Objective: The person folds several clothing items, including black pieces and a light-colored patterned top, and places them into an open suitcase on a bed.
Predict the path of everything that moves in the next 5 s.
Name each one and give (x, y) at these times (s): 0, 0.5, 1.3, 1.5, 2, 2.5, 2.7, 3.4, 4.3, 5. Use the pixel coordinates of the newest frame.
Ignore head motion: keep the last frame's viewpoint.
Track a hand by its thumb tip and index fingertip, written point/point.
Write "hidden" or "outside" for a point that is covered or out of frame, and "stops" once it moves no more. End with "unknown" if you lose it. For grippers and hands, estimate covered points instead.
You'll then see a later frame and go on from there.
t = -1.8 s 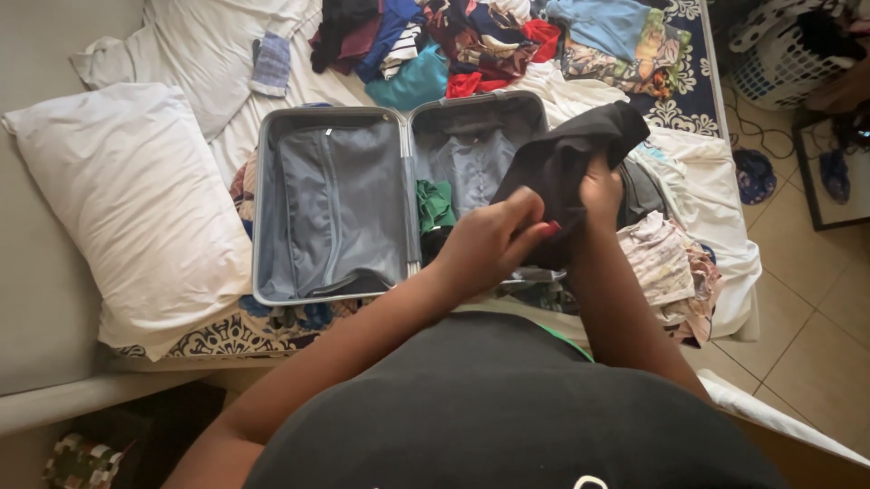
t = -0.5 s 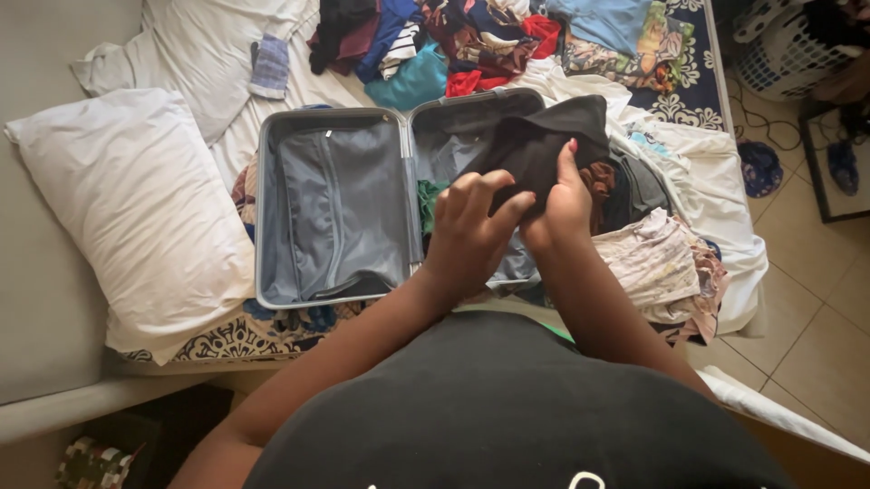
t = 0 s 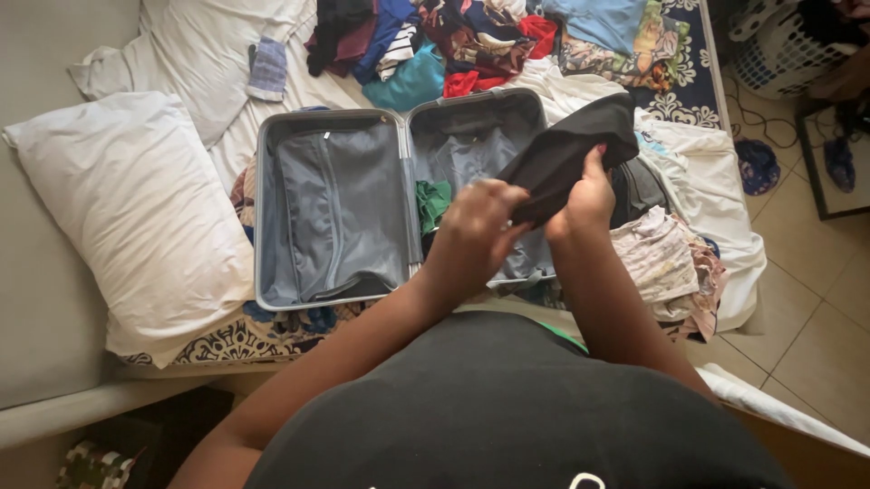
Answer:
black garment: (564, 160) (561, 162) (544, 125) (539, 126) (493, 149) (490, 177) (487, 186) (525, 179) (556, 163) (558, 163)
left hand: (529, 228)/(526, 198) (532, 246)/(519, 244) (559, 247)/(558, 176) (557, 237)/(550, 162) (513, 163)/(509, 108) (487, 120)/(485, 102) (466, 104)/(489, 110) (491, 176)/(525, 175) (556, 254)/(508, 238) (569, 232)/(528, 226)
right hand: (603, 146)/(578, 134) (608, 147)/(583, 134) (585, 145)/(560, 133) (563, 148)/(555, 140) (506, 168)/(509, 155) (498, 187)/(503, 155) (501, 197)/(495, 172) (572, 146)/(515, 140) (542, 120)/(539, 81) (591, 137)/(559, 116)

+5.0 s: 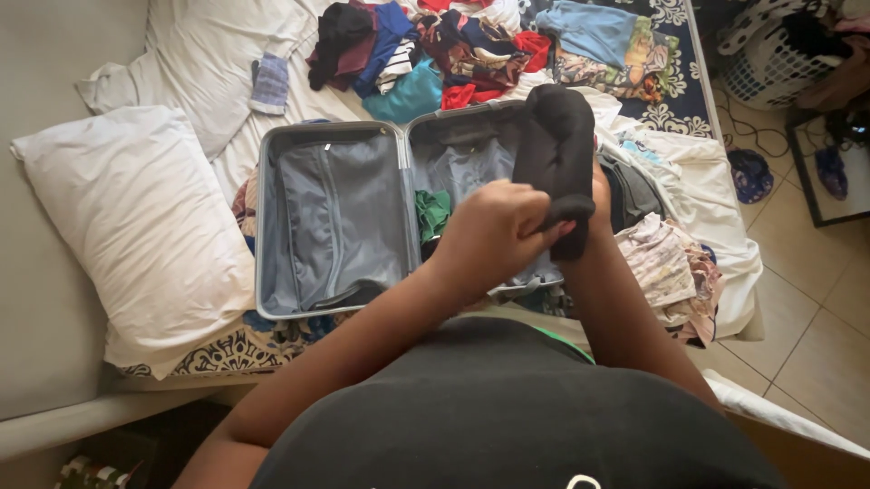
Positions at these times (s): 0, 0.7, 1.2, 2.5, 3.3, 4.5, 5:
black garment: (556, 166) (556, 155) (545, 142) (479, 219) (424, 180) (436, 150) (436, 150)
left hand: (567, 231)/(527, 226) (533, 255)/(537, 250) (529, 278)/(535, 273) (467, 226)/(475, 232) (417, 184)/(415, 194) (612, 265)/(613, 265) (628, 284)/(630, 276)
right hand: (588, 140)/(556, 120) (605, 126)/(554, 121) (602, 123)/(562, 105) (473, 197)/(466, 202) (421, 159)/(440, 134) (623, 269)/(649, 268) (661, 276)/(698, 294)

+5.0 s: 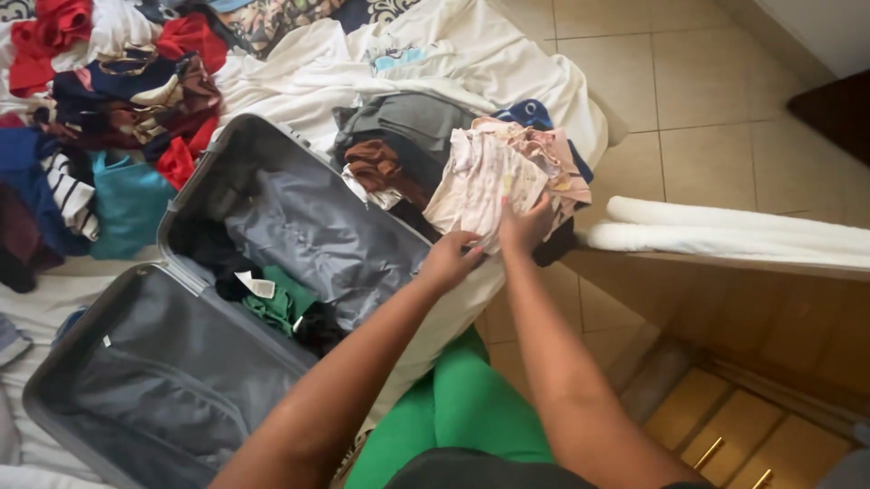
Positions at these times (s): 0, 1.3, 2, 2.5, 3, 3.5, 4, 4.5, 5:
light pink patterned top: (487, 183) (292, 359) (251, 418) (180, 408) (129, 480) outside outside (222, 410) (234, 426)
left hand: (481, 251)/(477, 237) (288, 357)/(300, 321) outside/(154, 446) outside outside outside outside outside outside
right hand: (504, 199)/(545, 190) outside/(235, 438) (283, 296)/(287, 285) outside/(60, 478) outside outside/(106, 463) outside outside/(66, 445) (183, 445)/(118, 451)

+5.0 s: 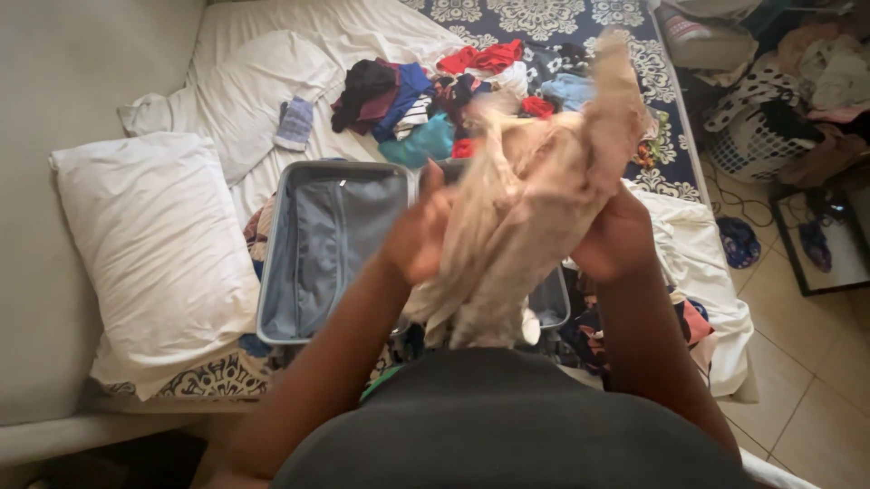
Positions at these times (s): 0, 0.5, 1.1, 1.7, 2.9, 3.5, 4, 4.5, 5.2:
light pink patterned top: (523, 217) (466, 234) (486, 238) (488, 235) (487, 222) (479, 214) (489, 194) (557, 172) (588, 176)
left hand: (418, 162)/(479, 172) (382, 153)/(412, 108) (375, 191)/(383, 178) (316, 156)/(330, 161) (484, 146)/(494, 126) (456, 150)/(486, 135) (464, 180)/(462, 124) (466, 175)/(470, 170) (532, 213)/(535, 195)
right hand: (608, 170)/(568, 154) (580, 244)/(557, 209) (622, 212)/(621, 231) (690, 164)/(661, 176) (497, 138)/(501, 121) (532, 171)/(540, 138) (565, 150)/(560, 118) (647, 117)/(652, 64) (679, 134)/(677, 99)

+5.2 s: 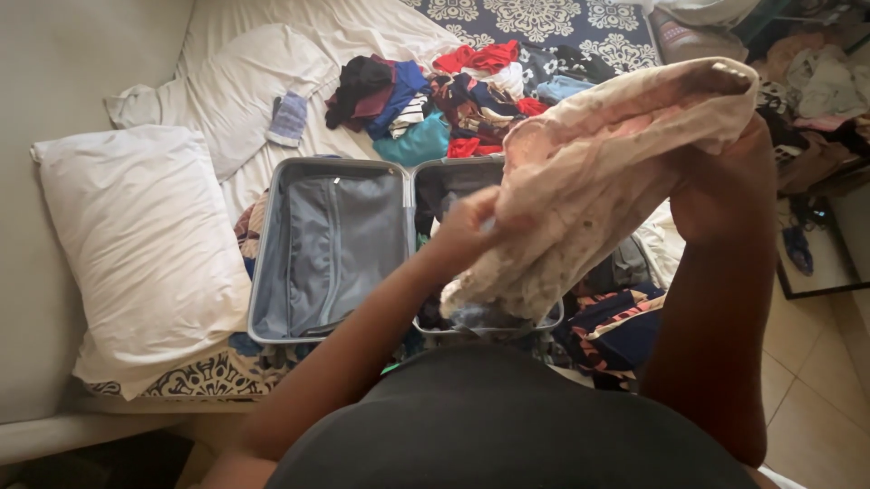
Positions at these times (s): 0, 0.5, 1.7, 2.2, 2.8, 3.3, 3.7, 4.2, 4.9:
light pink patterned top: (585, 183) (573, 191) (539, 200) (548, 212) (555, 218) (522, 204) (503, 189) (491, 169) (483, 196)
left hand: (528, 220)/(531, 201) (469, 194)/(449, 186) (467, 143)/(464, 157) (473, 216)/(483, 209) (500, 231)/(524, 213) (472, 156)/(486, 162) (470, 165)/(470, 146) (509, 189)/(487, 150) (425, 152)/(449, 150)
right hand: (676, 144)/(674, 109) (713, 144)/(728, 104) (621, 146)/(618, 125) (655, 146)/(649, 127) (660, 145)/(652, 129) (591, 158)/(585, 146) (561, 162)/(534, 143) (604, 159)/(520, 109) (532, 178)/(517, 179)

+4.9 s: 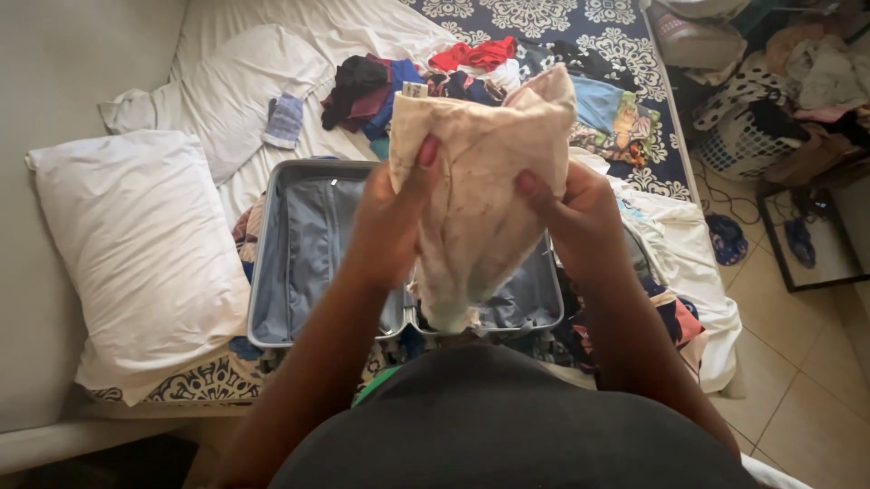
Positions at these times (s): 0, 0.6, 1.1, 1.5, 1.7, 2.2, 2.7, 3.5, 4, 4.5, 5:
light pink patterned top: (478, 197) (492, 216) (480, 249) (479, 262) (467, 269) (504, 257) (479, 264) (506, 258) (471, 261) (464, 272) (482, 225)
left hand: (419, 154)/(443, 151) (511, 211)/(478, 113) (517, 284)/(480, 193) (521, 266)/(469, 246) (503, 281)/(463, 255) (518, 269)/(501, 186) (487, 269)/(477, 241) (517, 279)/(492, 192) (489, 262)/(478, 228) (445, 315)/(465, 262) (435, 195)/(425, 175)
right hand: (528, 179)/(512, 179) (536, 179)/(521, 197) (517, 209)/(504, 214) (505, 207)/(506, 173) (497, 220)/(494, 212) (528, 190)/(524, 186) (495, 283)/(495, 210) (525, 206)/(511, 237) (488, 277)/(499, 177) (486, 283)/(493, 249) (539, 203)/(546, 172)

